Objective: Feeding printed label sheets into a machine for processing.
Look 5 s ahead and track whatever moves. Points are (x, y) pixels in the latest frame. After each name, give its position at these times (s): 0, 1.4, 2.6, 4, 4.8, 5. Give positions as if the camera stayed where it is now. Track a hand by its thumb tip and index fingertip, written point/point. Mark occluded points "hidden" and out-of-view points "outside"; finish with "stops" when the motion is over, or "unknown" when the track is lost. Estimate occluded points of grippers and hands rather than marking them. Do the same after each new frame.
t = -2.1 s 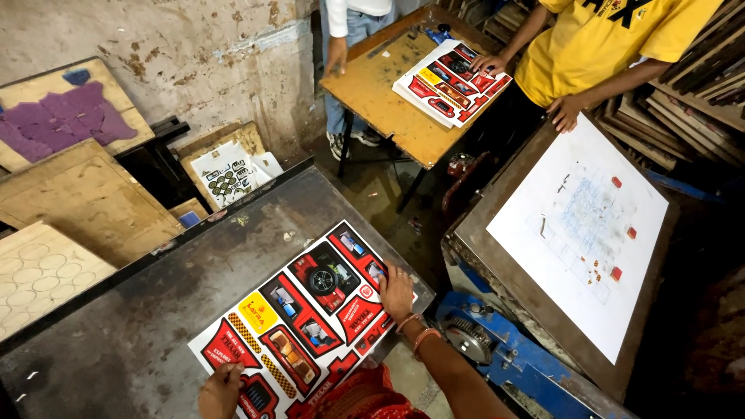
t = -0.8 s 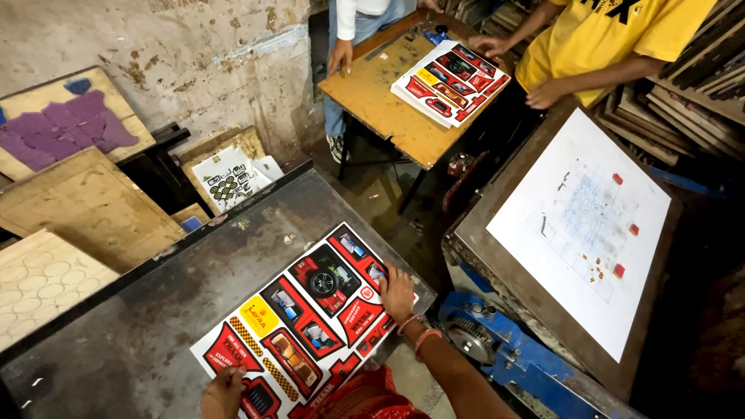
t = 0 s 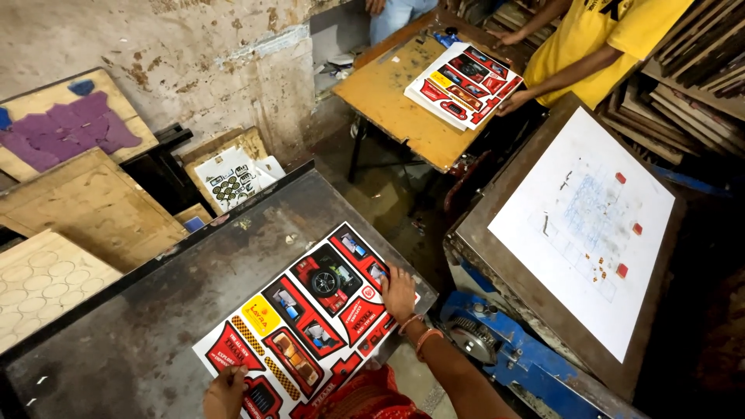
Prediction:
stack of red car sticker sheets: (305, 320) (305, 320) (306, 326) (298, 306) stops
left hand: (246, 366)/(242, 370) (246, 366)/(242, 370) (219, 342)/(211, 331) outside (481, 366)/(481, 366) (434, 336)/(421, 317)
right hand: (382, 276)/(388, 262) (382, 276)/(388, 262) (406, 328)/(409, 282) (466, 365)/(464, 346) (455, 367)/(453, 361) (448, 334)/(444, 322)

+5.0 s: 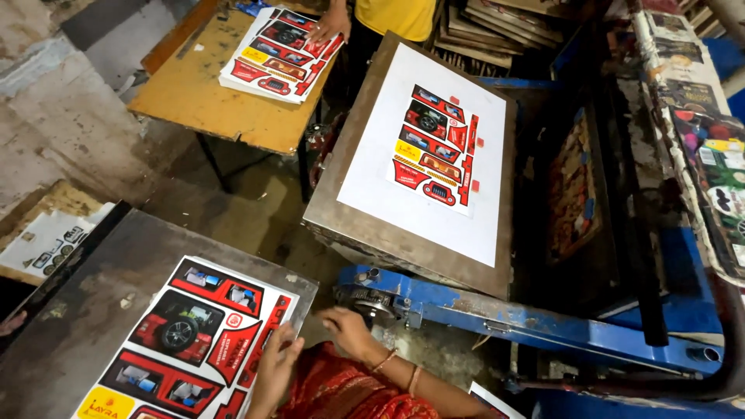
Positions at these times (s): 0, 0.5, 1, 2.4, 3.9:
red car sticker sheet: (434, 148) (434, 148) (434, 148) hidden (145, 415)
left hand: (298, 340)/(288, 322) (203, 333)/(231, 344) (226, 332)/(258, 330) (355, 294)/(358, 287) outside
right hand: (324, 324)/(318, 314) (247, 370)/(232, 351) (269, 365)/(252, 360) (385, 285)/(385, 285) (234, 374)/(224, 346)

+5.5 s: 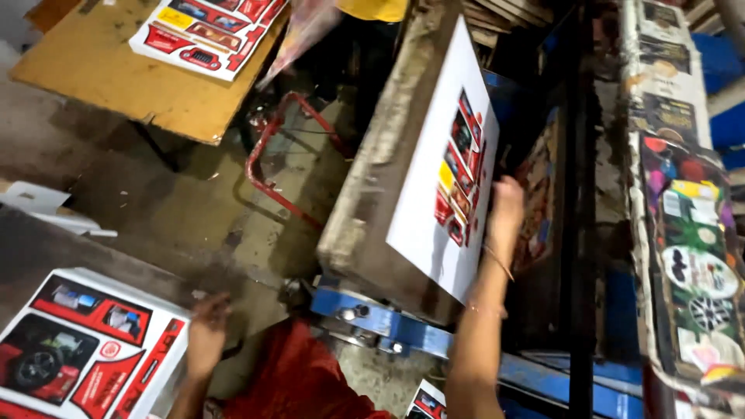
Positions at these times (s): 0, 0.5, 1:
red car sticker sheet: (462, 172) (197, 248) outside
left hand: (226, 307)/(226, 295) (150, 316)/(159, 310) outside
right hand: (506, 188)/(503, 180) (171, 343)/(171, 303) (129, 393)/(99, 362)

